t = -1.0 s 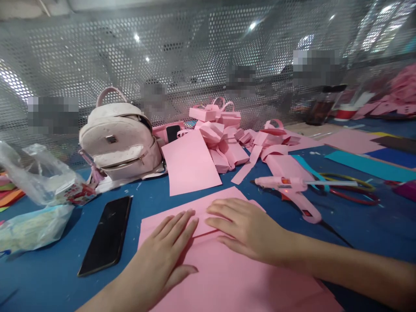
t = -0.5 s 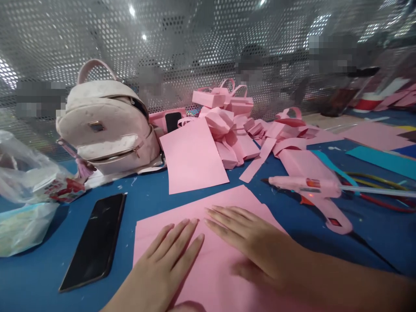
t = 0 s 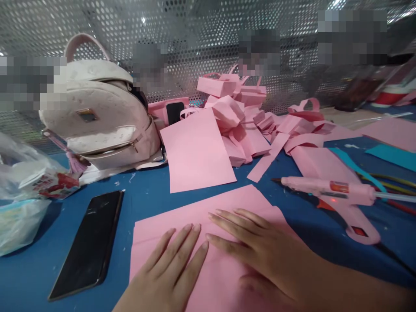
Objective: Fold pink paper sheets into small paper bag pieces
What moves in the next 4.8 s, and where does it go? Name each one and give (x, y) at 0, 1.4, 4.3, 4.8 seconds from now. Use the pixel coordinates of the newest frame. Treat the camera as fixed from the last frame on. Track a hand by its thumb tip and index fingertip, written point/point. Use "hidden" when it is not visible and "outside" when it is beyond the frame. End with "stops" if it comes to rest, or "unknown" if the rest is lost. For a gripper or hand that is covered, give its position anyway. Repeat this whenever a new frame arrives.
creased pink paper sheet: (213, 258) (211, 268) (213, 271) (210, 270)
left hand: (205, 303)/(208, 246) outside/(205, 257) unknown
right hand: (237, 289)/(207, 236) (236, 268)/(206, 230) outside/(209, 252) (242, 308)/(207, 252)

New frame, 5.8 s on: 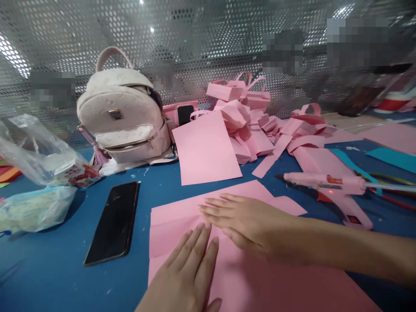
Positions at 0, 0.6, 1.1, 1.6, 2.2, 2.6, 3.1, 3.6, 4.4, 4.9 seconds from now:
creased pink paper sheet: (220, 224) (218, 224) (219, 224) (215, 225) (214, 222) (214, 221) (217, 228) (223, 237) outside outside
left hand: (213, 288)/(218, 240) (210, 299)/(218, 246) (215, 306)/(219, 255) (209, 298)/(223, 248) (208, 294)/(226, 249) (209, 295)/(223, 249) (187, 245)/(189, 225) (188, 243)/(190, 248) outside/(243, 281) outside/(180, 289)
right hand: (222, 231)/(201, 215) (168, 237)/(155, 227) (180, 240)/(163, 221) (265, 222)/(243, 201) (276, 220)/(264, 197) (275, 219)/(265, 196) (260, 234)/(251, 214) (264, 232)/(261, 229) outside/(224, 256) outside/(288, 238)

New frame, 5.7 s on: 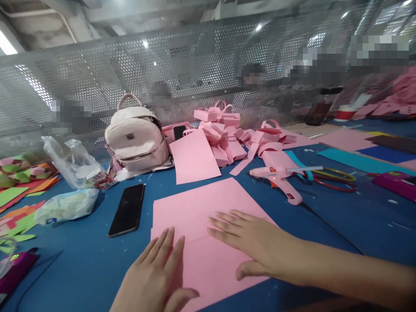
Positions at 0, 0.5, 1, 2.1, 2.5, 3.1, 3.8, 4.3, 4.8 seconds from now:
creased pink paper sheet: (209, 260) (210, 263) (209, 254) (215, 261) (216, 255) (219, 251) (214, 259) (213, 262) (206, 210)
left hand: (199, 294)/(183, 238) (173, 291)/(162, 241) (194, 252)/(203, 220) (168, 295)/(180, 242) (208, 290)/(218, 232) (265, 267)/(258, 217) (259, 278)/(248, 219) (165, 304)/(166, 242) (171, 221)/(185, 218)
right hand: (231, 281)/(206, 231) (266, 253)/(247, 216) (219, 271)/(199, 221) unknown

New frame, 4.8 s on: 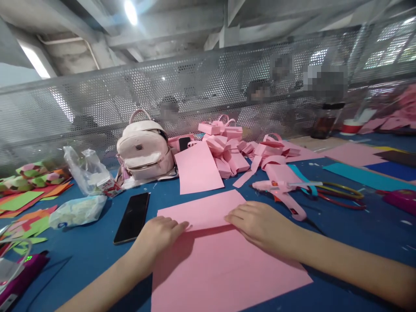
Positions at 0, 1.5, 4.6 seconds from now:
creased pink paper sheet: (208, 222) (207, 230) (212, 233)
left hand: (174, 231)/(187, 228) (191, 234)/(201, 231) (204, 265)/(213, 243)
right hand: (239, 220)/(229, 223) (232, 214)/(235, 225) (219, 212)/(224, 216)

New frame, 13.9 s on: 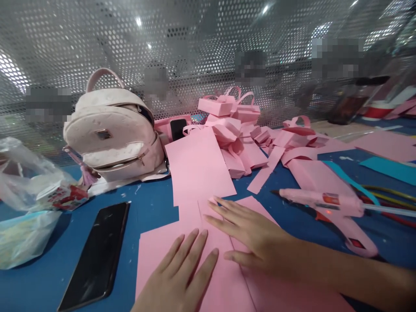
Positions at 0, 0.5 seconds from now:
left hand: (213, 311)/(217, 251) (206, 269)/(206, 222)

